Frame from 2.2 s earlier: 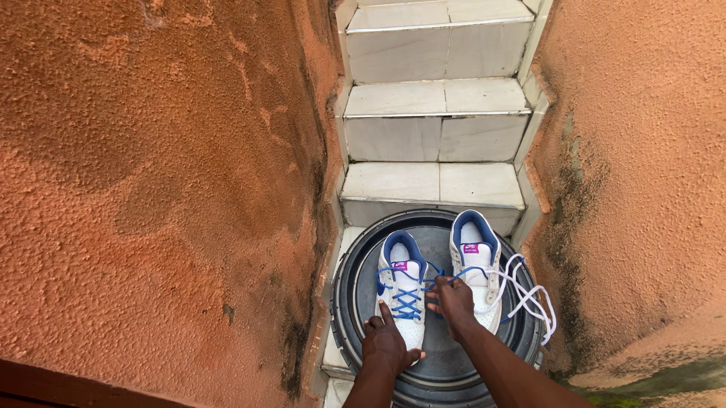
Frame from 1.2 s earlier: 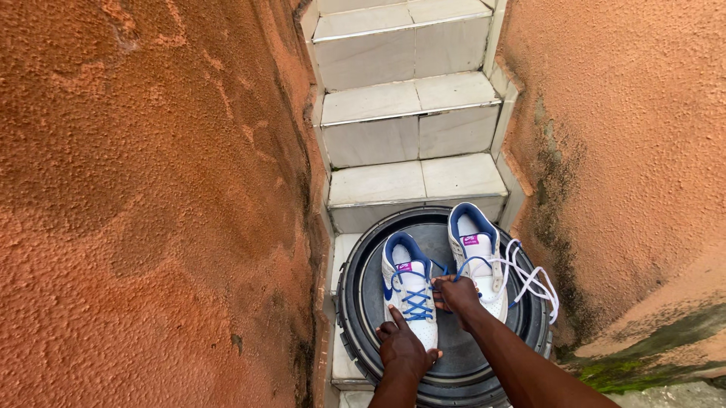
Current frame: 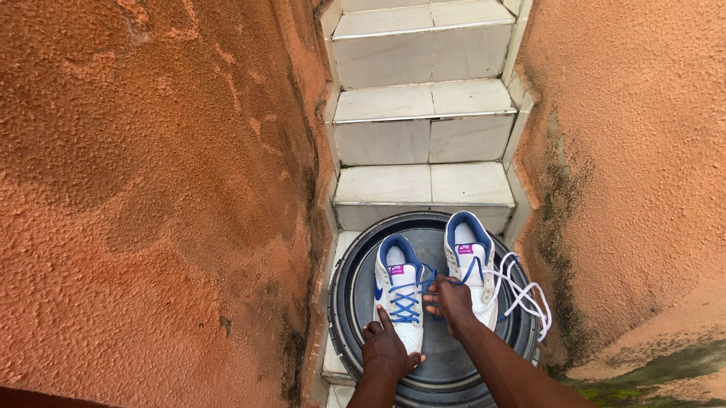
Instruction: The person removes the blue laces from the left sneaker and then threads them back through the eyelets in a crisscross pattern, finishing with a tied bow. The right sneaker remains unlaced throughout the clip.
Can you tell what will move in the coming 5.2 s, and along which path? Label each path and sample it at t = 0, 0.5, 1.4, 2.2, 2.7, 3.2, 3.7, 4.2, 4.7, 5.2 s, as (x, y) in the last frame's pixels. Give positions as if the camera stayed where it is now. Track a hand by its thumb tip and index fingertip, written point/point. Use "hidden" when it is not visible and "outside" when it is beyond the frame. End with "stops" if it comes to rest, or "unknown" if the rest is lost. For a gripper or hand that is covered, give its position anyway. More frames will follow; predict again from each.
left hand: (424, 360)/(374, 306) (425, 359)/(374, 307) (426, 359)/(374, 308) (426, 358)/(375, 307) (424, 359)/(373, 308) (433, 342)/(400, 314) (377, 298)/(384, 300) (391, 295)/(395, 296) (371, 286)/(377, 292) (393, 304)/(393, 313)
right hand: (437, 278)/(432, 283) (433, 282)/(429, 287) (424, 282)/(425, 290) (425, 287)/(428, 289) (413, 296)/(416, 309) (418, 297)/(411, 307) (454, 275)/(453, 278) (408, 300)/(405, 292) (436, 290)/(434, 283) (426, 292)/(422, 271)

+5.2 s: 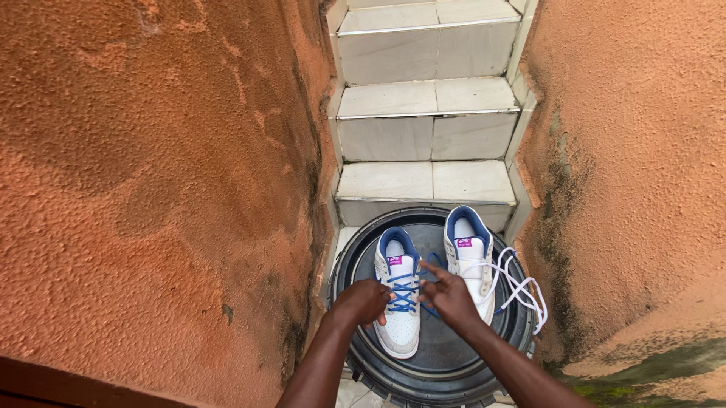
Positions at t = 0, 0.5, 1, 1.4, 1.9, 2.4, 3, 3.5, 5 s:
left hand: (391, 295)/(390, 304) (398, 288)/(401, 296) (392, 264)/(376, 268) (378, 267)/(377, 275) (379, 267)/(379, 271) (371, 272)/(373, 275) (317, 280)/(325, 280) (378, 278)/(386, 280) (360, 267)/(365, 270)
right hand: (423, 284)/(419, 264) (412, 289)/(410, 288) (403, 265)/(398, 267) (392, 266)/(392, 272) (393, 270)/(387, 272) (393, 271)/(389, 268) (417, 284)/(411, 274) (411, 286)/(406, 266) (408, 301)/(424, 281)

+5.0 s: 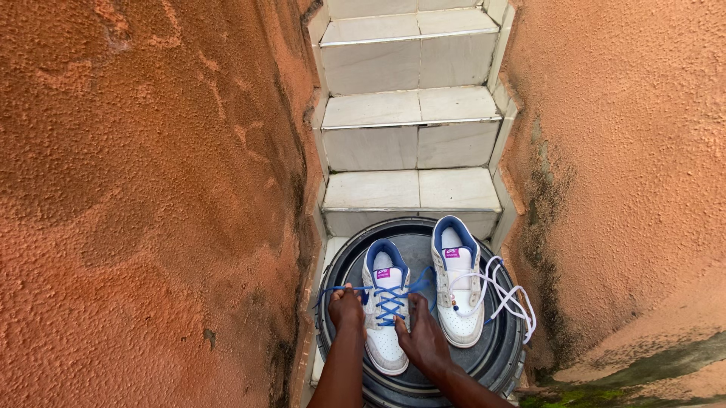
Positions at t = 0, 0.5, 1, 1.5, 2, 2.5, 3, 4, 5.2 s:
left hand: (348, 282)/(353, 285) (350, 283)/(353, 284) (361, 289)/(364, 292) (360, 284)/(363, 287) (358, 284)/(362, 288) (362, 283)/(365, 287) (361, 286)/(367, 291) (357, 289)/(363, 294) (365, 285)/(369, 291)
right hand: (397, 318)/(413, 296) (398, 322)/(408, 300) (396, 331)/(400, 295) (398, 331)/(398, 297) (409, 294)/(411, 283) (409, 294)/(406, 287) (399, 291)/(405, 295) (404, 301)/(407, 293) (408, 285)/(405, 295)

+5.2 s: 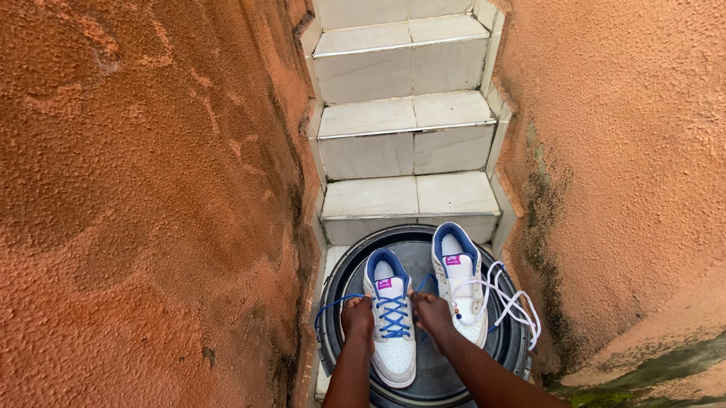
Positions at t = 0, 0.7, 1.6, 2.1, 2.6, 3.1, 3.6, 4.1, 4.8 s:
blue shoelace: (392, 312) (394, 312) (383, 305) (382, 308) (392, 301) (399, 310) (403, 322) (404, 323) (398, 324)
left hand: (367, 295)/(371, 301) (357, 296)/(361, 298) (376, 325)/(381, 331) (320, 327)/(328, 328) (390, 318)/(386, 308) (386, 299)/(384, 293) (396, 289)/(395, 288) (401, 289)/(402, 288) (403, 294)/(403, 297)
right hand: (410, 294)/(408, 304) (423, 290)/(419, 294) (387, 273)/(376, 291) (404, 302)/(397, 300) (390, 304)/(381, 320) (411, 296)/(407, 298) (402, 297)/(418, 285) stops

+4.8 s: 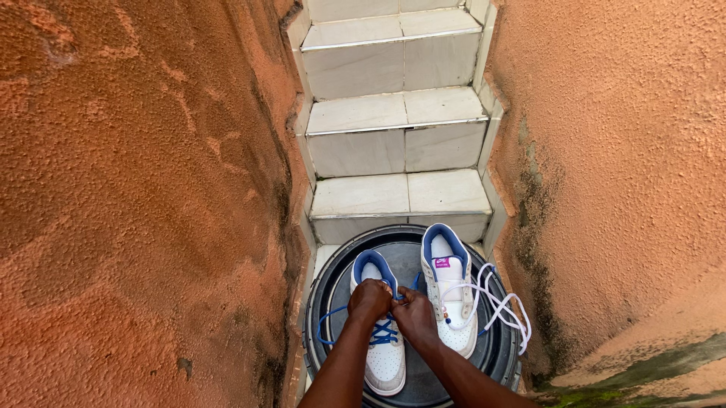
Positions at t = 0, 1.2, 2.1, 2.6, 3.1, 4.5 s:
blue shoelace: (383, 328) (380, 310) (382, 315) stops
left hand: (389, 297)/(389, 299) (332, 312)/(331, 324) (399, 370)/(349, 325) stops
right hand: (392, 303)/(400, 290) (422, 287)/(418, 290) (407, 295)/(403, 294) (416, 288)/(412, 293) (403, 295)/(400, 297) (401, 297)/(401, 304)

